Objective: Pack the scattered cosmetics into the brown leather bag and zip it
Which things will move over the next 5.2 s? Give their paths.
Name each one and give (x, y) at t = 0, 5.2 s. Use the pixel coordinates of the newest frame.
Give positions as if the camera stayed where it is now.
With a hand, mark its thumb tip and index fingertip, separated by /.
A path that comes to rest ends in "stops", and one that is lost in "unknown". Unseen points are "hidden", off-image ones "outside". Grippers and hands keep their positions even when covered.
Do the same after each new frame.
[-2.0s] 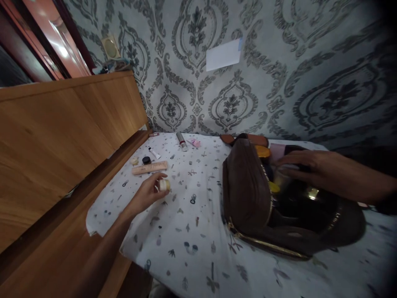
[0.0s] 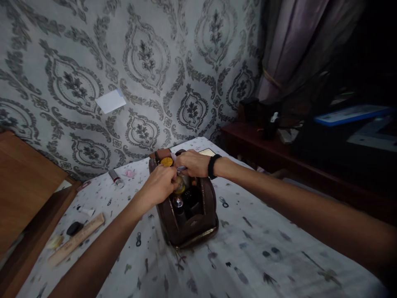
peach cosmetic tube: (78, 238) (140, 159)
left hand: (174, 182)/(174, 183) (136, 154)/(130, 148)
right hand: (181, 172)/(180, 174) (173, 188)/(170, 186)

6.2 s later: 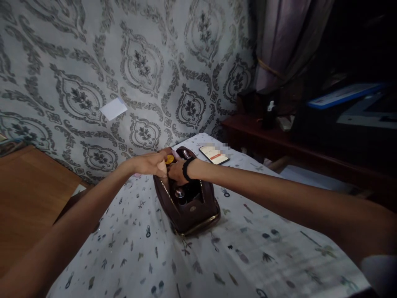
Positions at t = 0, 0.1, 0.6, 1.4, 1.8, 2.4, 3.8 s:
peach cosmetic tube: (163, 171) (164, 170) (170, 171) (178, 173) (177, 172) stops
left hand: (166, 177)/(175, 156) (167, 177)/(175, 158) (175, 177)/(179, 160) (181, 171)/(182, 166) (173, 169)/(178, 157) (145, 211)/(149, 209) (146, 220)/(151, 218)
right hand: (178, 183)/(177, 180) (178, 183)/(178, 179) (185, 176)/(187, 171) (197, 179)/(192, 175) (198, 179)/(190, 177) (165, 279)/(170, 283) (136, 261)/(131, 263)

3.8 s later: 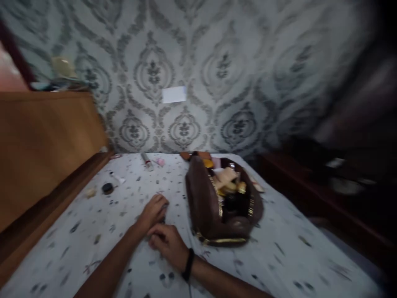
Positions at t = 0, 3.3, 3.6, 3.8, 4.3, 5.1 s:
left hand: (163, 207)/(168, 207) (165, 205)/(168, 204) (165, 207)/(169, 205) (158, 201)/(164, 199) (105, 183)/(103, 178) (113, 192)/(116, 186)

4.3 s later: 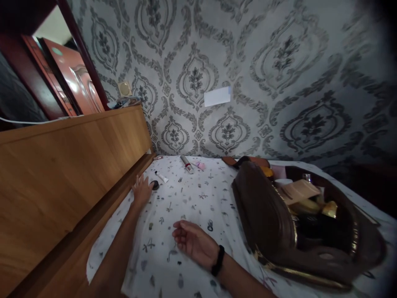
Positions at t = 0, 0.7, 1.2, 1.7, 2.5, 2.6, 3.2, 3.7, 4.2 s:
small cream jar with yellow lid: (141, 187) (141, 187) (141, 187) (158, 193) (198, 207) (198, 208) (191, 208) (193, 205) (296, 186)
small dark jar with black lid: (155, 185) (159, 188) (167, 193) stops
left hand: (152, 183)/(150, 178) (159, 192)/(162, 186) (160, 186)/(161, 186) unknown
right hand: (180, 223)/(177, 227) (180, 224)/(176, 227) (180, 224)/(176, 228) (180, 223)/(177, 227) (207, 210)/(206, 209) (207, 210)/(205, 209) (195, 222)/(198, 212) (195, 239)/(188, 234) (196, 240)/(189, 237)

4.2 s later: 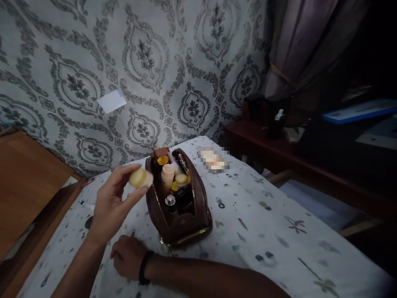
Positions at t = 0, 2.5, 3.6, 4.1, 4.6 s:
small cream jar with yellow lid: (141, 179) (178, 170) stops
small dark jar with black lid: (89, 223) (89, 223) (96, 218) (108, 210) (119, 214)
left hand: (147, 184)/(140, 168) (168, 164)/(168, 159) (101, 219)/(99, 210) (104, 205)/(114, 205) (118, 214)/(121, 207)
right hand: (115, 261)/(110, 263) (116, 259)/(110, 262) (120, 255)/(111, 260) (119, 252)/(115, 242) (111, 235)/(116, 222)

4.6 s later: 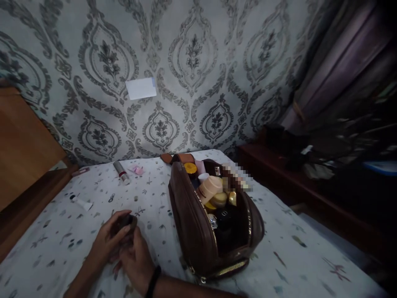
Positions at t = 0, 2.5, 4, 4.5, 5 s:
small dark jar with black lid: (127, 223) (164, 200) (164, 200) (165, 200) (169, 189)
left hand: (130, 223)/(130, 213) (162, 200)/(161, 190) (162, 202)/(163, 192) (163, 202)/(163, 192) (167, 190)/(165, 179)
right hand: (115, 251)/(120, 232) (121, 244)/(116, 229) (125, 247)/(120, 230) (122, 251)/(118, 231) (118, 252)/(117, 235)

